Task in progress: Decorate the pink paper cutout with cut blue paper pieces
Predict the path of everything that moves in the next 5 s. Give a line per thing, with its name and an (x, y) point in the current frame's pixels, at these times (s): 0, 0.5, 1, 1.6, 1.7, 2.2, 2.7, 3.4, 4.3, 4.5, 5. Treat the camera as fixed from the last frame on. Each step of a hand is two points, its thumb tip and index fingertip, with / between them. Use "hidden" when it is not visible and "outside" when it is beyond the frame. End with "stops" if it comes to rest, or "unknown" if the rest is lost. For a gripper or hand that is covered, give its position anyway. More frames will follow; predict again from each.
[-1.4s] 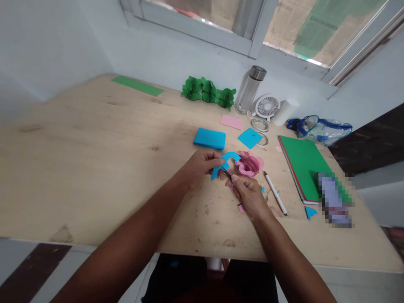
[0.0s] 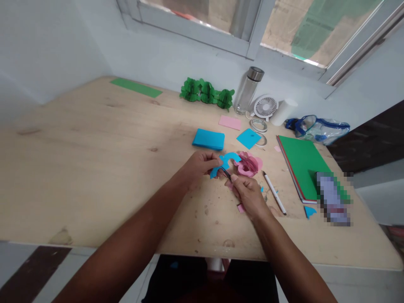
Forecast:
curved blue paper cutout: (225, 163) (224, 164) (224, 164) (224, 163) (224, 163) (223, 163) (223, 164) (224, 155) stops
right hand: (232, 175)/(226, 187) (232, 175)/(226, 188) (232, 175)/(226, 187) (231, 175)/(226, 188) (232, 175)/(227, 188) (231, 176)/(228, 188) (230, 177)/(229, 189) (234, 174)/(230, 186) (234, 174)/(239, 189) (234, 174)/(232, 187) (233, 174)/(230, 185)

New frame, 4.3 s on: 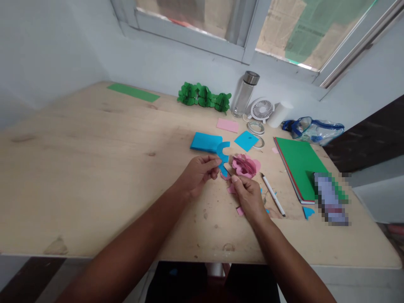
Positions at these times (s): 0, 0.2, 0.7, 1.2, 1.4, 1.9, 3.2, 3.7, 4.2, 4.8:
right hand: (232, 177)/(237, 192) (232, 177)/(231, 190) (231, 177)/(228, 188) (231, 177)/(228, 189) (231, 178)/(227, 189) (231, 177)/(227, 188) (233, 176)/(229, 188) (233, 176)/(230, 189) (234, 176)/(232, 189) (234, 176)/(234, 191)

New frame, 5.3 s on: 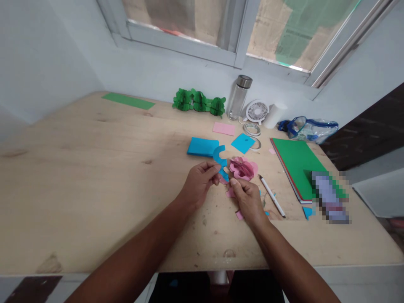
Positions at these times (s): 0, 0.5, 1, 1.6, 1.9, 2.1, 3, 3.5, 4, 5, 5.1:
curved blue paper cutout: (222, 162) (222, 162) (221, 162) (221, 162) (221, 162) (222, 163) (221, 163) (221, 164) (221, 164) (229, 171) (230, 172)
small black thread snips: (230, 178) (231, 178) (231, 177) (231, 178) (231, 177) (232, 177) (234, 178) (234, 178) (234, 178) (245, 173) (245, 174)
left hand: (224, 167)/(220, 171) (223, 167)/(220, 170) (223, 166)/(220, 170) (224, 167)/(220, 171) (224, 166)/(220, 171) (225, 167)/(222, 170) (227, 170)/(223, 173) (226, 170)/(223, 173) (226, 170)/(223, 173) (231, 180)/(228, 181) (231, 181)/(228, 183)
right hand: (231, 180)/(231, 194) (231, 180)/(229, 192) (232, 180)/(233, 195) (232, 180)/(234, 195) (232, 180)/(236, 195) (232, 180)/(238, 195) (233, 180)/(234, 193) (233, 180)/(232, 191) (233, 179)/(233, 191) (237, 179)/(234, 177) (235, 180)/(235, 179)

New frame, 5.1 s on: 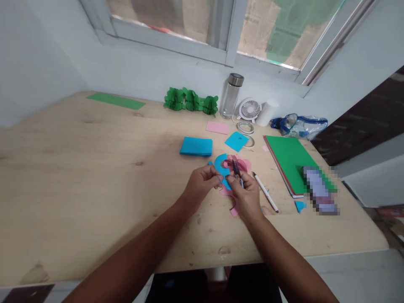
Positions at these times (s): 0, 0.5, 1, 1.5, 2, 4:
right hand: (228, 178)/(228, 177) (227, 179)/(228, 182) (227, 180)/(230, 185) (226, 180)/(231, 187) (226, 180)/(232, 188) unknown

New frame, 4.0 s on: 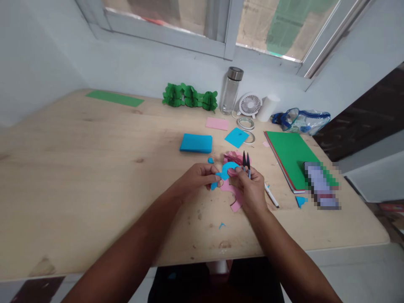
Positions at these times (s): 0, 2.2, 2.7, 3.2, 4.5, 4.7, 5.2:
curved blue paper cutout: (224, 172) (213, 162) stops
small black thread snips: hidden (238, 170) (225, 171) stops
left hand: (223, 179)/(221, 182) (216, 168)/(213, 174) (215, 167)/(214, 171) (218, 169)/(215, 172) (219, 169)/(216, 173) (218, 169)/(216, 173) (219, 169)/(219, 170)

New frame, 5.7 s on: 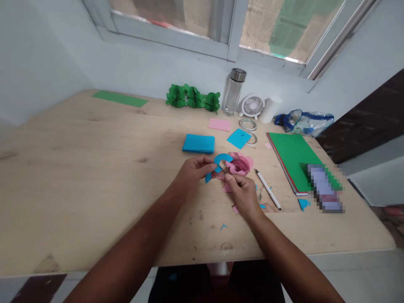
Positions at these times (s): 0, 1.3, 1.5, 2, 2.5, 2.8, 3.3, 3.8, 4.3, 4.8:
right hand: (226, 176)/(232, 191) (226, 177)/(232, 191) (226, 177)/(231, 191) (226, 177)/(233, 192) (226, 177)/(231, 191) (226, 177)/(230, 191) (227, 177)/(233, 191) (227, 176)/(226, 186) (227, 177)/(228, 189) (226, 177)/(227, 189)

